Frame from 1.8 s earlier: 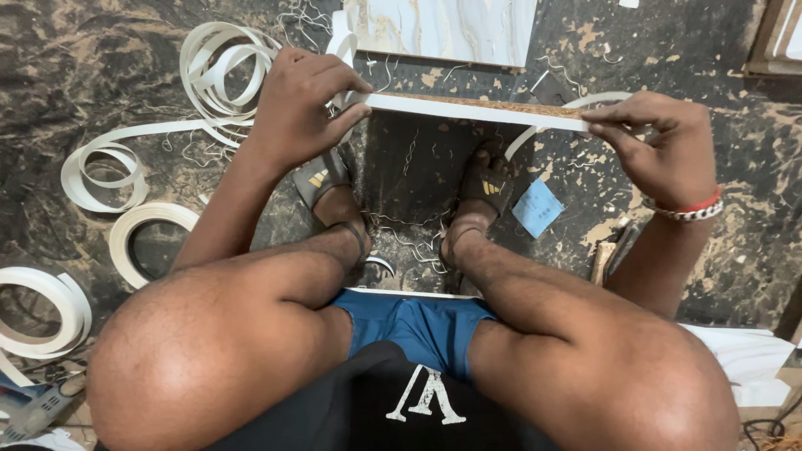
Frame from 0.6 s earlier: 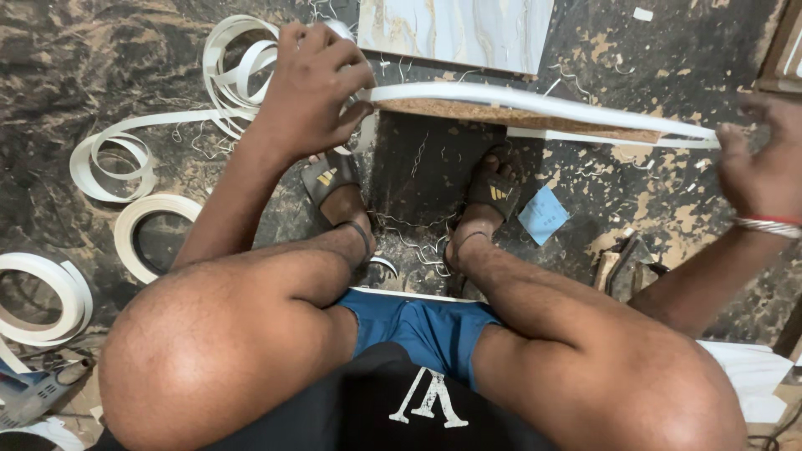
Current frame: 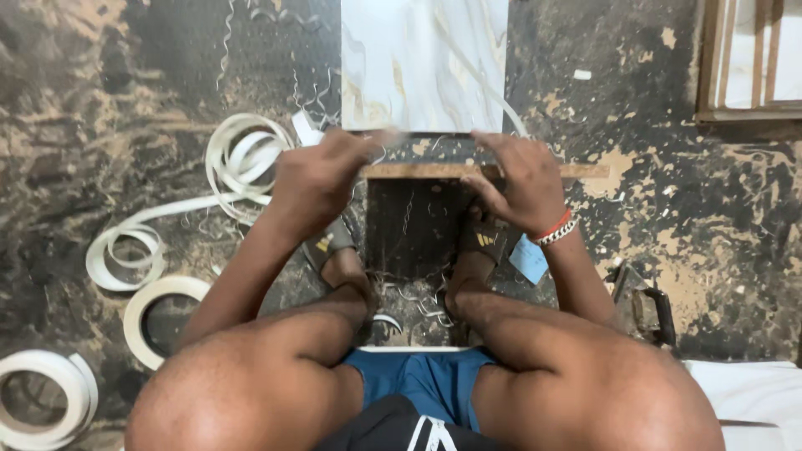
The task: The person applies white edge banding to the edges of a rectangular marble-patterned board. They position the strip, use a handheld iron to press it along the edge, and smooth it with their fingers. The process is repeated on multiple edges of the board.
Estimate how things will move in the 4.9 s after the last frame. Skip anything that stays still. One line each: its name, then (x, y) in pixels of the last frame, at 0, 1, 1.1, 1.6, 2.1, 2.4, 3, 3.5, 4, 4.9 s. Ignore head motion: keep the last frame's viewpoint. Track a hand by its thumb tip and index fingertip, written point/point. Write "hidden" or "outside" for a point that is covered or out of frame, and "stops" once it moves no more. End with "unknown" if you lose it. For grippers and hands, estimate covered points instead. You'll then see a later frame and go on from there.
marble-patterned board: (457, 178) (455, 198) (454, 196) (447, 202) (454, 203) (456, 200) (453, 197) (463, 192) stops
long white edge banding strip: (414, 135) (397, 154) (395, 150) (436, 175) (406, 143) (419, 188) (417, 168) (412, 147) (419, 173) (441, 207)
loose white edge banding length: hidden hidden hidden hidden hidden hidden hidden hidden (27, 222) (71, 196)
left hand: (358, 157)/(384, 135) (331, 146)/(328, 132) (329, 136)/(326, 123) (399, 206)/(431, 156) (406, 222)/(453, 172) (391, 176)/(394, 133) (221, 92)/(232, 98) unknown
right hand: (465, 180)/(474, 133) (450, 181)/(452, 167) (450, 189)/(452, 172) (450, 163)/(450, 152) (452, 167)/(458, 126) (460, 172)/(454, 165) (465, 173)/(464, 164) (500, 138)/(491, 132) (518, 120)/(502, 114) (521, 173)/(479, 126)

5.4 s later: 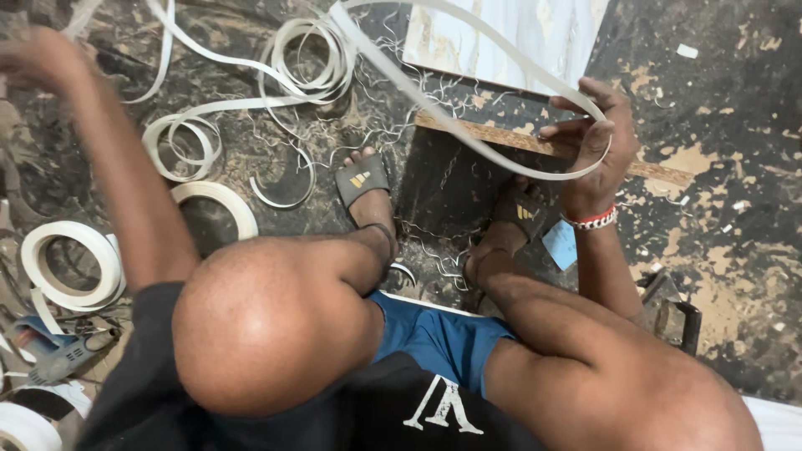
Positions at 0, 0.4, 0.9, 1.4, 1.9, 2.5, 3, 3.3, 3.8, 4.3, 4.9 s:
marble-patterned board: (526, 157) (523, 150) (511, 141) (530, 88) (516, 112) (510, 122) (512, 126) (508, 133) (525, 146) (541, 147) (533, 146)
long white edge banding strip: (464, 135) (446, 111) (305, 67) (305, 67) (305, 67) (303, 73) (327, 79) (345, 83) (385, 93) (547, 131) (547, 138)
loose white edge banding length: (107, 85) (65, 100) stops
short curved banding offcut: (286, 205) (286, 205) (251, 201) (243, 105) (218, 173) (201, 219) stops
right hand: (607, 128)/(585, 87) (579, 103)/(632, 54) (516, 122)/(533, 82) (546, 66)/(558, 38) (529, 106)/(542, 86) (523, 117)/(531, 98) (520, 124)/(523, 105) (515, 130)/(519, 112) (524, 147)/(531, 118) (707, 156)/(701, 152) (698, 169)/(698, 154)

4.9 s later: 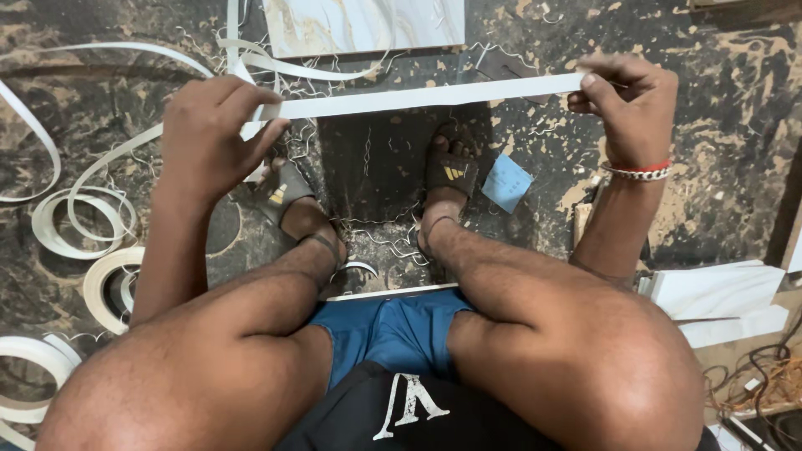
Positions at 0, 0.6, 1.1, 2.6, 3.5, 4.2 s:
marble-patterned board: (420, 106) (436, 102) (430, 104) (400, 103) (400, 116) (437, 102)
long white edge banding strip: (426, 96) (450, 92) (424, 95) (383, 95) (389, 102) (437, 91)
metal iron with black handle: (621, 225) (621, 225) (621, 225) (620, 83) (463, 94) (613, 81)
left hand: (282, 125)/(268, 108) (354, 132)/(363, 73) (512, 104)/(521, 93) (490, 94)/(501, 80) (366, 116)/(371, 104) (361, 106)/(359, 98)
right hand: (589, 77)/(585, 62) (585, 78)/(577, 68) (574, 77)/(568, 72) (701, 18)/(655, 32) (490, 39)/(459, 33) (713, 11)/(672, 32)

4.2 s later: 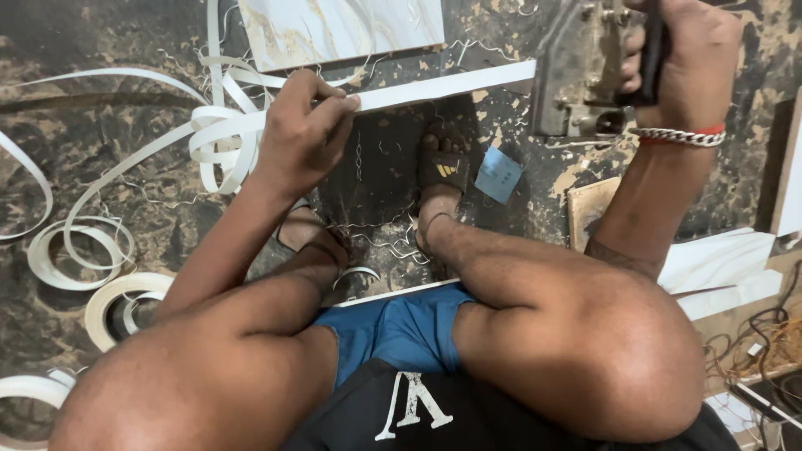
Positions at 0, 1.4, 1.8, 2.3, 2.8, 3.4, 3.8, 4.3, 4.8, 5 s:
marble-patterned board: (426, 100) (319, 124) (365, 113) (369, 107) (373, 106) (364, 117) (387, 110) (405, 106) (380, 107) (343, 114)
long white edge banding strip: (426, 89) (299, 112) (266, 118) (248, 118) (253, 117) (331, 105) (363, 99) (396, 91) (356, 97) (312, 105)
metal iron with black handle: (591, 65) (338, 96) (296, 105) (287, 99) (299, 98) (400, 87) (480, 73) (569, 59) (451, 74) (359, 101)
left hand: (352, 110)/(350, 103) (276, 128)/(271, 121) (270, 134)/(252, 89) (246, 135)/(214, 69) (252, 138)/(230, 79) (271, 115)/(262, 114) (279, 119)/(263, 114) (279, 121)/(264, 120) (277, 125)/(266, 107) (277, 126)/(268, 108)
right hand: outside/(642, 15) (347, 28)/(332, 43) (291, 39)/(286, 50) (275, 45)/(275, 54) (286, 37)/(297, 54) (413, 14)/(414, 42) outside/(503, 30) outside/(611, 7) outside/(477, 24) (365, 24)/(361, 49)

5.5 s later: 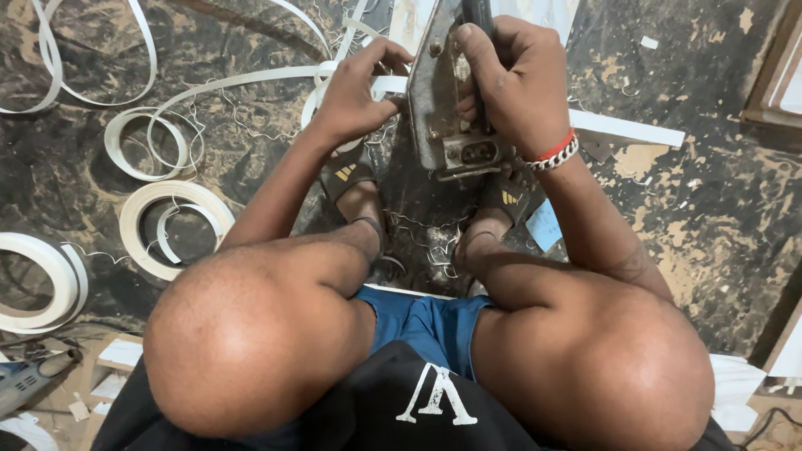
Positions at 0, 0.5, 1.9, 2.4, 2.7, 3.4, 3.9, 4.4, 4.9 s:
marble-patterned board: (508, 119) (510, 125) (567, 148) (586, 154) (593, 163) (577, 170) stops
long white edge banding strip: (395, 84) (437, 94) (584, 140) (628, 146) (554, 135) (552, 143) stops
metal iron with black handle: (457, 90) (504, 102) (686, 189) (657, 294) (657, 308) stops
iron power cord connector: hidden hidden hidden (657, 359) (664, 362) (680, 368) (667, 361) stops
left hand: (402, 100)/(404, 63) (415, 105)/(414, 84) (526, 133)/(526, 122) (599, 147)/(620, 138) (603, 140)/(624, 137) (595, 151)/(620, 146) (610, 154)/(634, 147) stops
right hand: (462, 27)/(463, 59) (523, 41)/(516, 72) (751, 175)/(723, 174) (681, 268)/(663, 286) (694, 330)/(688, 334) (657, 357)/(691, 363) (643, 350)/(673, 350) (638, 353)/(668, 352) (641, 352)/(666, 353)

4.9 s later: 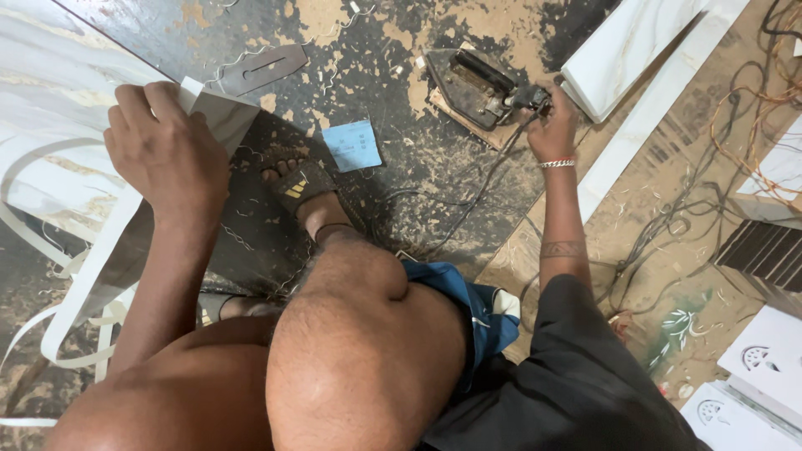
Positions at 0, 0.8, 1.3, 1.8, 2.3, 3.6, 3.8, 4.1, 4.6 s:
marble-patterned board: (194, 173) (135, 198) (103, 221) (102, 232) (91, 225) (122, 214) (131, 206) (118, 196) (113, 213)
long white edge banding strip: (125, 210) (131, 170) (94, 211) (94, 220) (80, 220) (102, 204) (109, 196) (99, 174) (90, 202)
iron power cord connector: (531, 98) (473, 111) hidden hidden hidden hidden hidden hidden hidden
left hand: (182, 132)/(172, 104) (125, 209)/(92, 205) (48, 318)/(17, 318) (47, 326)/(35, 331) (42, 286)/outside (81, 276)/outside (110, 229)/(53, 212) (141, 224)/(103, 205) (91, 256)/(22, 250)
right hand: (524, 107)/(535, 83) (319, 91)/(311, 45) (191, 85)/(173, 76) (158, 137)/(113, 75) (19, 58)/(23, 54) (56, 63)/(87, 14) (48, 182)/(56, 113) (15, 295)/outside (90, 143)/(28, 56)

